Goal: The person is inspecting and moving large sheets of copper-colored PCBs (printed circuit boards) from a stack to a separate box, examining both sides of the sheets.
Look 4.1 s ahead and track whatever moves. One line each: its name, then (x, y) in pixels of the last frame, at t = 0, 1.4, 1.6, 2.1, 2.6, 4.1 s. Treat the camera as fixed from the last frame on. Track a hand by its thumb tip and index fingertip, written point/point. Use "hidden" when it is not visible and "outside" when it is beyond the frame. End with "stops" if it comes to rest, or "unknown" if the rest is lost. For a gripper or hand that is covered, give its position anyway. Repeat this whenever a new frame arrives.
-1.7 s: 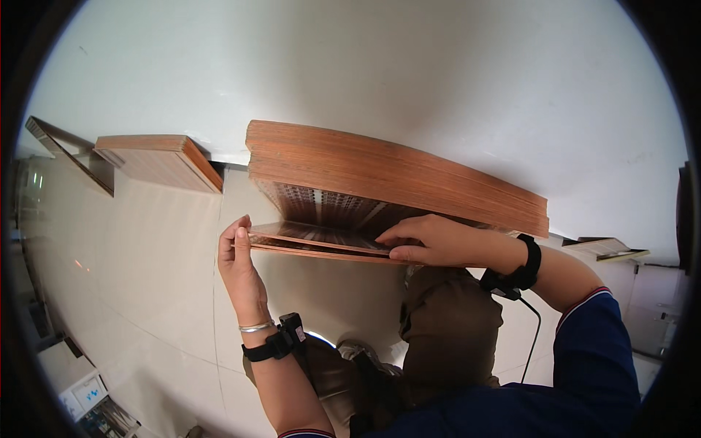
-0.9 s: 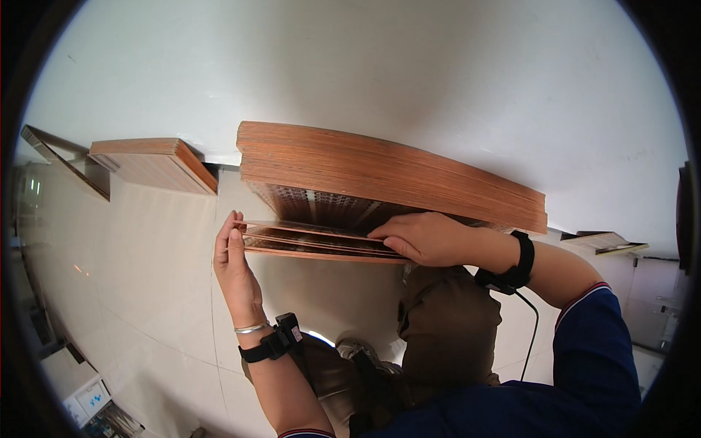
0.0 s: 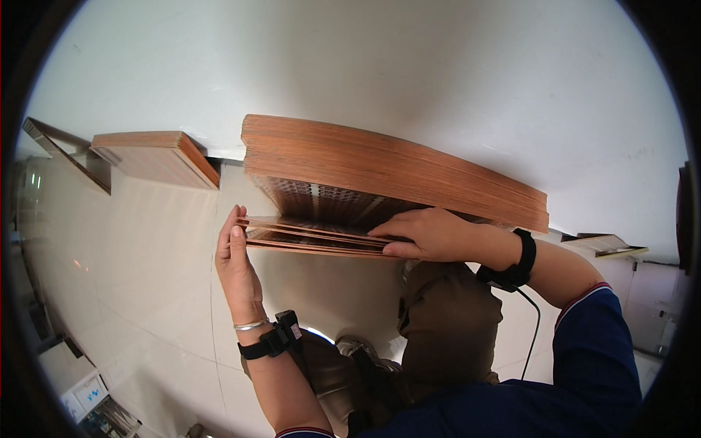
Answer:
bundle of copper PCB sheets: (342, 241) (324, 235) (325, 234) (321, 231) (420, 218) (385, 252)
left hand: (235, 225)/(238, 209) (240, 232)/(244, 218) (239, 232)/(243, 219) (239, 218)/(235, 203) (258, 160)/(250, 158) (211, 231)/(243, 211)
right hand: (388, 254)/(380, 234) (388, 263)/(371, 239) (388, 262)/(370, 237) (393, 262)/(368, 235) (576, 240)/(580, 230) (529, 249)/(518, 253)

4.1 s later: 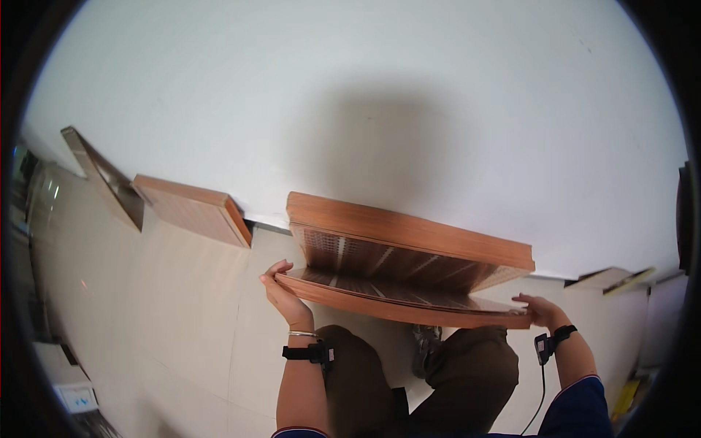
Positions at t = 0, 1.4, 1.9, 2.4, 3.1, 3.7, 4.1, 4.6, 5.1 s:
bundle of copper PCB sheets: (396, 303) (388, 302) (368, 321) (340, 358) (304, 398) (311, 383) (320, 363) (331, 384) outside
left hand: (260, 277)/(286, 265) (264, 301)/(272, 277) (478, 361)/(460, 364) (397, 419)/(392, 424) outside/(367, 427) (338, 415)/(353, 402) (344, 409)/(356, 401) (388, 425)/(389, 413) outside
right hand: (522, 295)/(513, 301) (524, 307)/(528, 320) (515, 321)/(508, 339) (464, 382)/(448, 392) (363, 434)/(379, 419) (279, 274)/(316, 281) (307, 250)/(333, 233) (307, 311)/(313, 287) outside

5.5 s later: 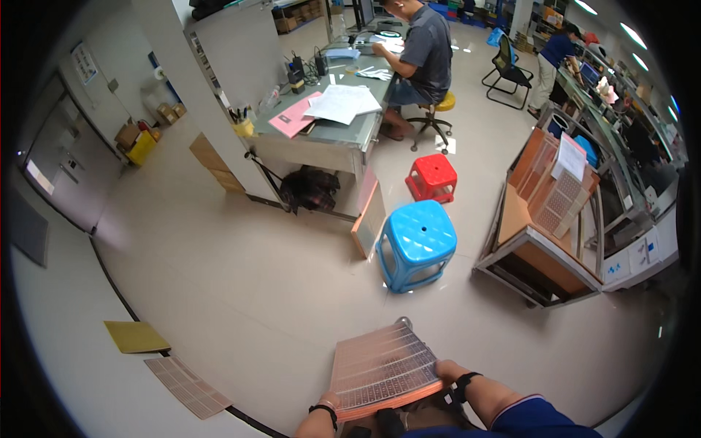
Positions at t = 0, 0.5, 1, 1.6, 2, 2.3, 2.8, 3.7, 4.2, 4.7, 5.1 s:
bundle of copper PCB sheets: (383, 369) (378, 344) (353, 330) (346, 321) (367, 294) (386, 257) (398, 219) (372, 201) (361, 201) (361, 201) hidden
left hand: (336, 403)/(334, 403) (352, 400)/(357, 403) (324, 376)/(332, 379) (329, 377)/(334, 379) (356, 356)/(357, 358) (380, 326)/(379, 327) (399, 262)/(404, 262) (363, 238)/(373, 234) (362, 244)/(368, 242) (362, 351)/(364, 346) (397, 370)/(392, 365)
right hand: (435, 373)/(437, 370) (415, 314)/(414, 315) (399, 310)/(400, 311) (397, 297)/(394, 299) (417, 276)/(412, 275) (426, 233)/(426, 234) (426, 188)/(425, 190) (390, 152)/(392, 157) (408, 182)/(410, 189) (365, 250)/(369, 253) (293, 313)/(303, 309)

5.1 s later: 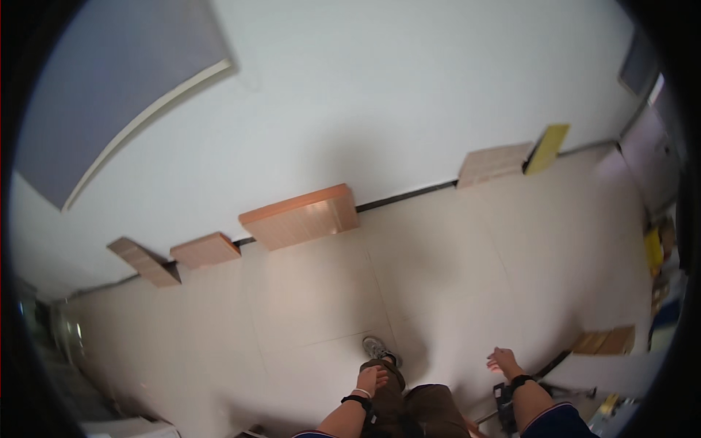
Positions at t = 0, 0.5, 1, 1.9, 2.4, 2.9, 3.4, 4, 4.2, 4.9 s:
bundle of copper PCB sheets: (302, 222) (302, 222) (302, 222) (303, 225) (307, 239) (306, 250) (308, 264) (340, 291) (345, 294) (316, 300)
left hand: (373, 367)/(379, 367) (323, 332)/(329, 329) (333, 282)/(339, 281) (301, 217)/(304, 225) (306, 221)/(308, 228) (311, 233)/(314, 237) (329, 263)/(334, 267) (336, 309)/(346, 313) (333, 326)/(344, 329) (298, 345)/(304, 347)
right hand: (495, 350)/(488, 358) (401, 269)/(402, 273) (373, 211)/(372, 199) (358, 210)/(362, 201) (368, 201)/(372, 215) (360, 222)/(359, 230) (364, 240)/(367, 249) (386, 288)/(393, 293) (373, 302)/(381, 301) (296, 318)/(309, 314)

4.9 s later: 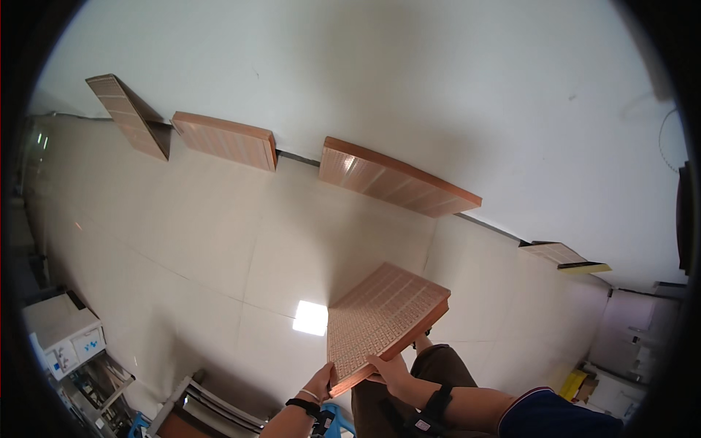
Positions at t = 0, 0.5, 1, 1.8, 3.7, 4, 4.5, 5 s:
bundle of copper PCB sheets: (381, 321) (388, 329) (377, 335) (353, 339) outside outside outside outside
left hand: (332, 361)/(340, 369) (340, 371)/(347, 380) (326, 370)/(336, 378) (315, 376)/(319, 383) outside outside outside outside
right hand: (369, 358)/(379, 350) (473, 290)/(469, 298) (428, 314)/(429, 321) (419, 353)/(415, 354) outside outside outside outside

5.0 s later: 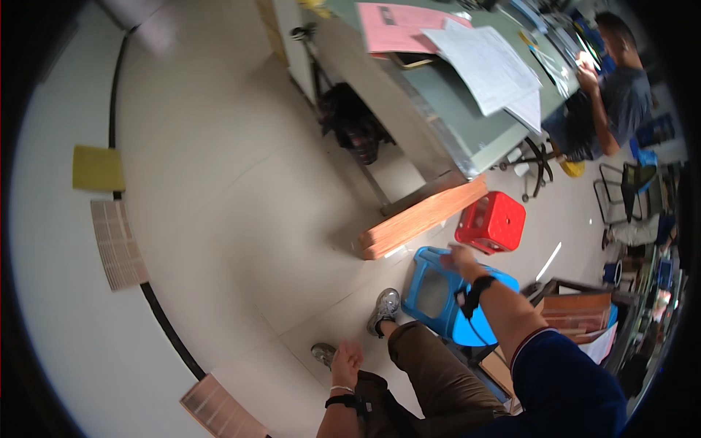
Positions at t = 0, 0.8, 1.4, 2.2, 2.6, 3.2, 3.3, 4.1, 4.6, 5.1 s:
bundle of copper PCB sheets: (222, 411) (222, 411) (222, 411) (225, 412) (228, 415) (246, 402) (253, 395) (245, 400) (242, 416) (254, 423)
left hand: (341, 345)/(347, 342) outside/(299, 437) (285, 437)/(282, 429) outside (203, 423)/(209, 415) (215, 408)/(221, 404) (218, 407)/(223, 403) (237, 414)/(237, 406) (256, 419)/(250, 410) (257, 423)/(252, 415)
right hand: (448, 246)/(445, 249) (274, 372)/(280, 368) (216, 379)/(221, 375) (186, 401)/(183, 403) (185, 401)/(184, 405) (193, 378)/(191, 369) (197, 370)/(197, 362) (199, 392)/(204, 384) (219, 426)/(220, 419) (237, 436)/outside

